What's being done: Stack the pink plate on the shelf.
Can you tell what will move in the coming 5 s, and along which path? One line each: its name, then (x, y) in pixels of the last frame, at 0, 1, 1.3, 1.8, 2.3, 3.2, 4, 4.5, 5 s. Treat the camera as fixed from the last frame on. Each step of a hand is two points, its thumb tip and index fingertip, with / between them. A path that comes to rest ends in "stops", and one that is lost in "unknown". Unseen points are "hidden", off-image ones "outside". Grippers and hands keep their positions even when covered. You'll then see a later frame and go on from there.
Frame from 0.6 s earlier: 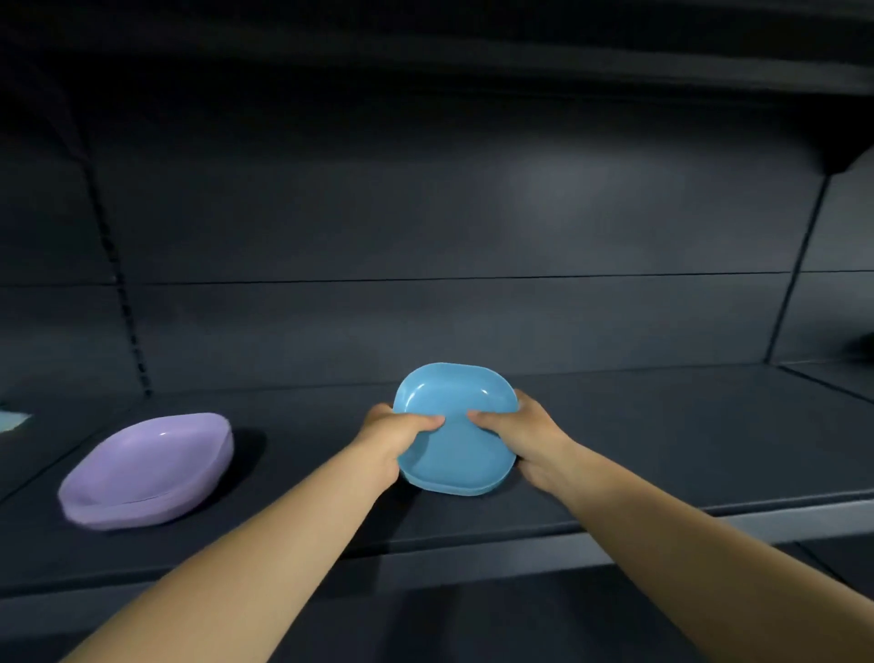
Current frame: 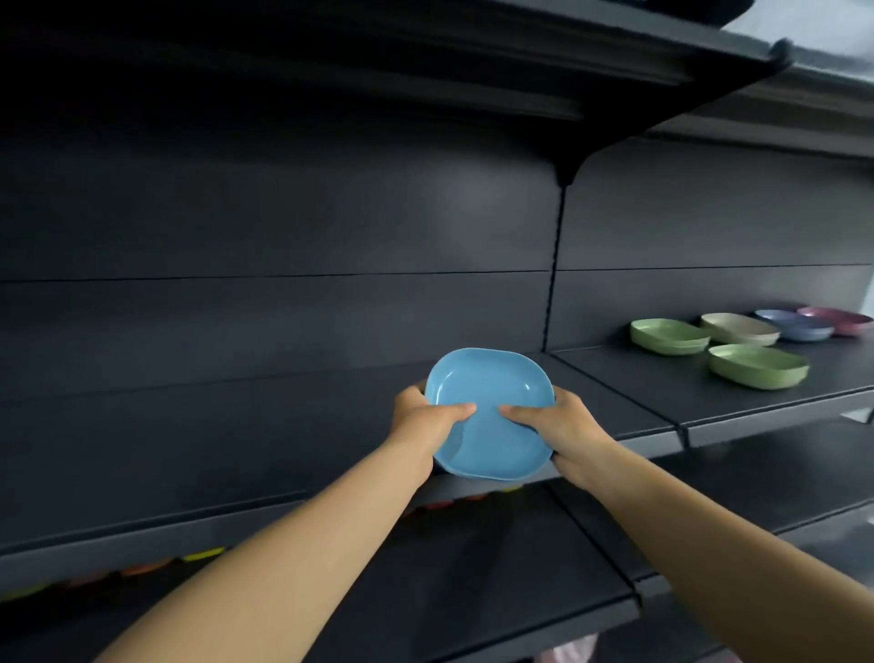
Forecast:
stack of bright blue plates: (489, 413) (855, 341) outside (831, 354) stops
left hand: (476, 401)/(456, 387) (809, 338)/(790, 334) (832, 332)/(808, 329) (795, 359)/(776, 355) (800, 364)/(773, 360) (776, 325)/(745, 308) (503, 404)/(469, 370) (152, 403)/(128, 366) outside
right hand: (497, 407)/(505, 390) (849, 340)/(848, 328) (864, 330)/(863, 318) (821, 359)/(815, 357) (821, 360)/(813, 358) (800, 338)/(774, 317) (556, 402)/(523, 359) (240, 386)/(234, 344) outside

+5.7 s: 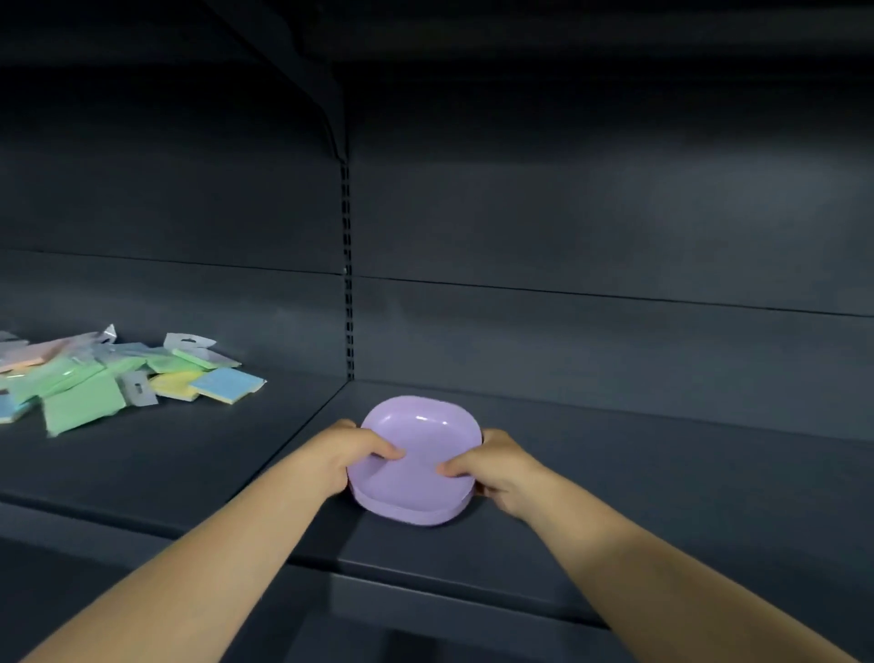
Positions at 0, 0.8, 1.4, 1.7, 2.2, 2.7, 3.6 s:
stack of lilac plates: (417, 459) outside hidden outside hidden hidden outside
left hand: (402, 458)/(382, 444) outside outside outside outside outside outside
right hand: (439, 473)/(443, 449) outside unknown

